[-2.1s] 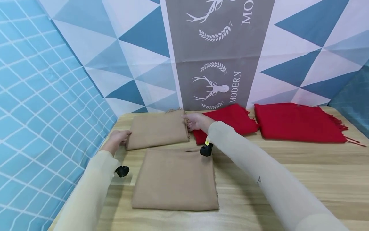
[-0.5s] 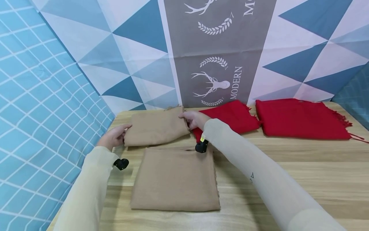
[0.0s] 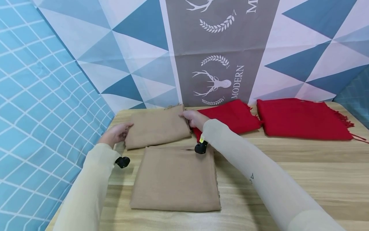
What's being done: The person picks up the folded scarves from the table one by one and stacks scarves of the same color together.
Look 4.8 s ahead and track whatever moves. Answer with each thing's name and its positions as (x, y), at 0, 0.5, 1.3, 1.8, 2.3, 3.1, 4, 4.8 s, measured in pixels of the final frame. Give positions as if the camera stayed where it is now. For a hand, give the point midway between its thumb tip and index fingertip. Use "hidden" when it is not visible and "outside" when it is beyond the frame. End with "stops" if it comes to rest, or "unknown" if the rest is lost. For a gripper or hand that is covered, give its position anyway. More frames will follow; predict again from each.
folded beige scarf: (158, 127) (157, 126) (156, 125) (156, 126) (157, 126) (159, 130) (163, 131) (169, 132)
left hand: (129, 125) (129, 125) (126, 121) (125, 121) (125, 121) (127, 124) (131, 123) (136, 123)
right hand: (176, 115) (176, 117) (176, 114) (177, 115) (180, 114) (180, 119) (188, 120) (194, 120)

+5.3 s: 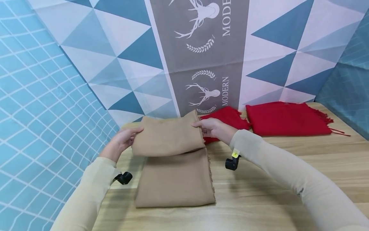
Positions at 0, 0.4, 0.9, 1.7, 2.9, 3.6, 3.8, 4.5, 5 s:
folded beige scarf: (169, 136) (168, 136) (167, 137) (168, 140) (170, 145) (172, 145) (172, 146) stops
left hand: (139, 130) (138, 130) (138, 130) (138, 135) (139, 137) (141, 138) (141, 138) (141, 140) (141, 141)
right hand: (189, 125) (188, 125) (189, 127) (189, 130) (192, 131) (194, 134) (194, 135) stops

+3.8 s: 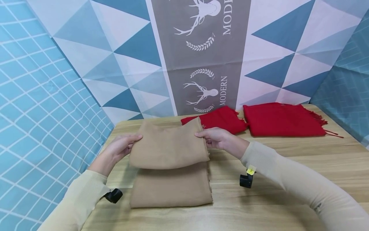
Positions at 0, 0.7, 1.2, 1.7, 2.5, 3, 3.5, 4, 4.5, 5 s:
folded beige scarf: (170, 146) (170, 147) (170, 148) (170, 150) (170, 153) (170, 154) (169, 155) (170, 157) stops
left hand: (138, 137) (138, 139) (138, 140) (138, 142) (138, 144) (136, 145) (137, 145) (136, 146) stops
right hand: (192, 135) (193, 135) (194, 137) (194, 139) (194, 144) (194, 145) (194, 146) (195, 147) stops

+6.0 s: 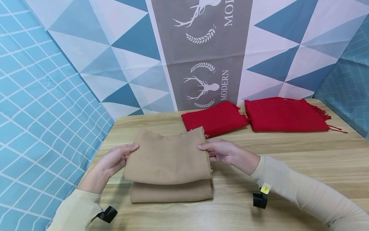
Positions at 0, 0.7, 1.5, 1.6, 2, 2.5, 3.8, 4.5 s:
folded beige scarf: (168, 157) (168, 159) (170, 161) (170, 161) (169, 163) (170, 165) (171, 169) (172, 171)
left hand: (134, 148) (134, 149) (134, 152) (134, 152) (134, 154) (134, 156) (135, 163) (137, 167)
right hand: (195, 148) (194, 150) (196, 151) (196, 151) (195, 153) (196, 156) (197, 161) (199, 165)

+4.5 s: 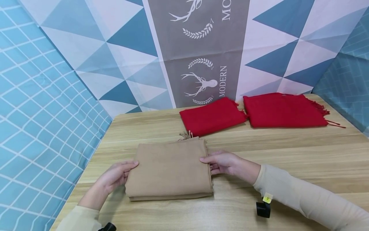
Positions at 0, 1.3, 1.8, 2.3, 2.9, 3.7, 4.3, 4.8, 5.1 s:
left hand: (135, 165) (130, 164) (132, 157) (145, 139) (158, 123) (174, 112) (181, 117) (184, 120) (185, 120)
right hand: (197, 163) (204, 155) (208, 152) (211, 145) (214, 135) (220, 117) (226, 109) (232, 107) (233, 106)

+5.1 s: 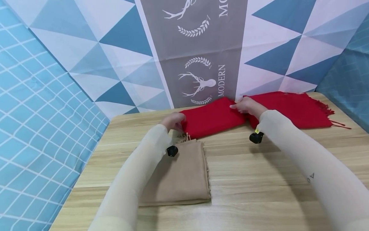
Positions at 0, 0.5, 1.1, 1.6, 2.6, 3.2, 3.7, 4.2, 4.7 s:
left hand: (182, 121) (185, 119) (184, 118) (185, 117) (186, 119) (184, 116) (183, 114) stops
right hand: (232, 107) (230, 107) (231, 113) (232, 114) (232, 111) (233, 106) (231, 102) stops

